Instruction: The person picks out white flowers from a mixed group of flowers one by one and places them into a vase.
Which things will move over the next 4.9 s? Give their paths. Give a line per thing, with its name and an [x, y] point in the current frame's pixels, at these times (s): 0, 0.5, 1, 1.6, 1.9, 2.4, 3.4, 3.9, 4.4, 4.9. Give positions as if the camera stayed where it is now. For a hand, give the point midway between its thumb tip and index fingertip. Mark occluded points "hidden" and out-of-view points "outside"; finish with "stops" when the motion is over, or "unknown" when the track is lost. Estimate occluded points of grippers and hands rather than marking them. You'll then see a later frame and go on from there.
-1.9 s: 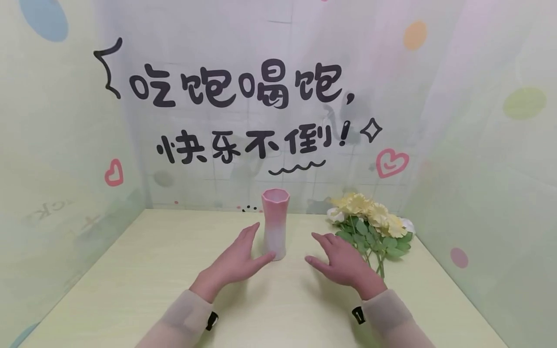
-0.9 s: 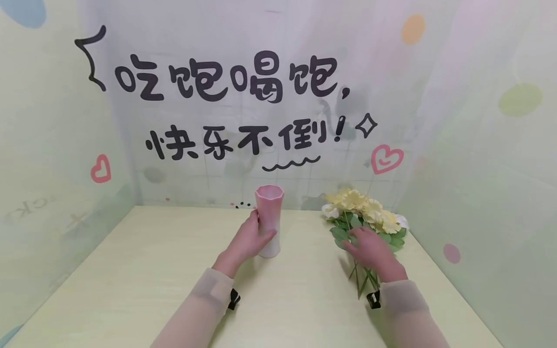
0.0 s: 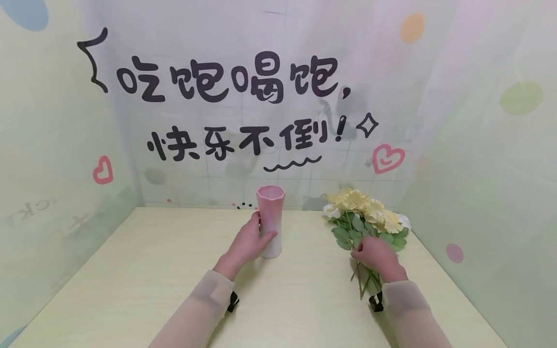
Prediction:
pale yellow flower: [345, 201] [345, 200] [338, 198] [344, 200] [345, 200] [347, 200] [327, 184] [304, 208] [302, 213] [302, 213]
right hand: [352, 256] [351, 255] [350, 252] [354, 253] [358, 250] [364, 243] [336, 233] [320, 249] [322, 251] [350, 257]

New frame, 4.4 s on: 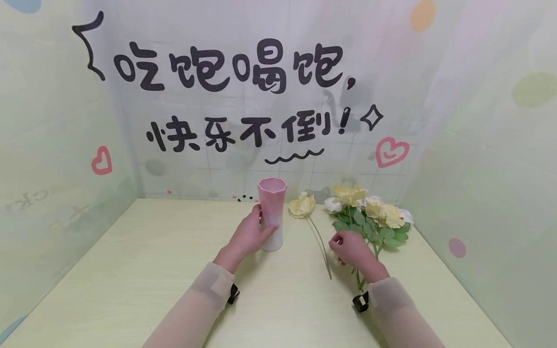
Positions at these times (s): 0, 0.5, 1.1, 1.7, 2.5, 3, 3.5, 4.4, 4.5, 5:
pale yellow flower: [350, 196] [350, 196] [350, 197] [350, 197] [360, 191] [348, 170] [314, 184] [286, 212] stops
right hand: [323, 245] [351, 251] [350, 251] [348, 251] [347, 249] [335, 233] [315, 244] [342, 241] [348, 242] [353, 245]

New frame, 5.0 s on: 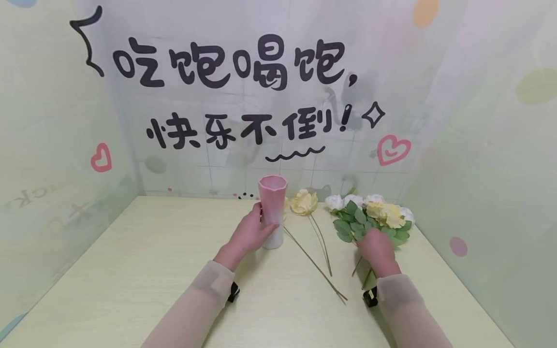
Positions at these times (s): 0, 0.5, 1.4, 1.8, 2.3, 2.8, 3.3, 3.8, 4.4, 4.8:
pale yellow flower: [386, 213] [384, 212] [349, 180] [321, 189] [301, 200] [297, 205] stops
right hand: [354, 245] [362, 236] [337, 223] [319, 233] [313, 245] [316, 242] [349, 238] [357, 248] [357, 250] [350, 246]

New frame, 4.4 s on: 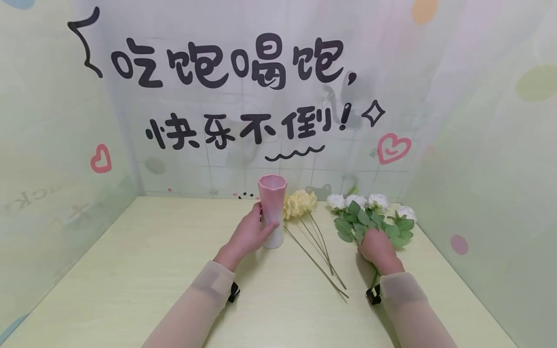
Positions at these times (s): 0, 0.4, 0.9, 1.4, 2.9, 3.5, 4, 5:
white rose with leafy stem: [337, 204] [333, 196] [335, 169] [332, 166] [357, 77] [327, 98] [297, 107] [284, 152]
right hand: [357, 249] [350, 245] [337, 228] [331, 225] [301, 156] [280, 167] [272, 173] [272, 180]

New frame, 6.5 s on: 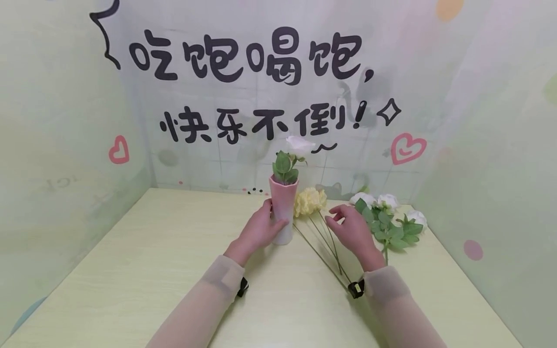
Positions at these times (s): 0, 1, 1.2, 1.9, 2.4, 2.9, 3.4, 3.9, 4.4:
white rose with leafy stem: [363, 201] [363, 201] [363, 202] [364, 189] [359, 164] [352, 145] [341, 144] [347, 122] [363, 66]
right hand: [321, 215] [359, 241] [359, 241] [358, 235] [351, 216] [344, 207] [341, 209] [336, 193] [324, 156]

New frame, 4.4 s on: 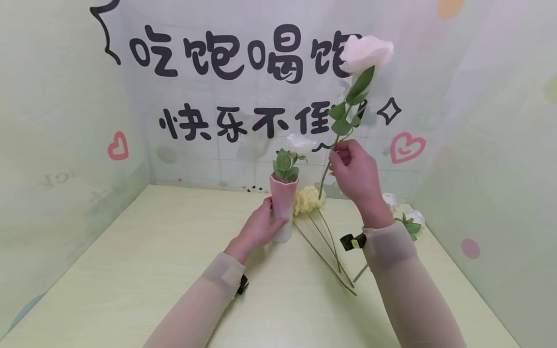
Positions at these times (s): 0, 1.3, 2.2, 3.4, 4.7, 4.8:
white rose with leafy stem: [365, 61] [309, 81] [271, 134] stops
right hand: [324, 152] [279, 159] [288, 177] [359, 220] [378, 246] [379, 245]

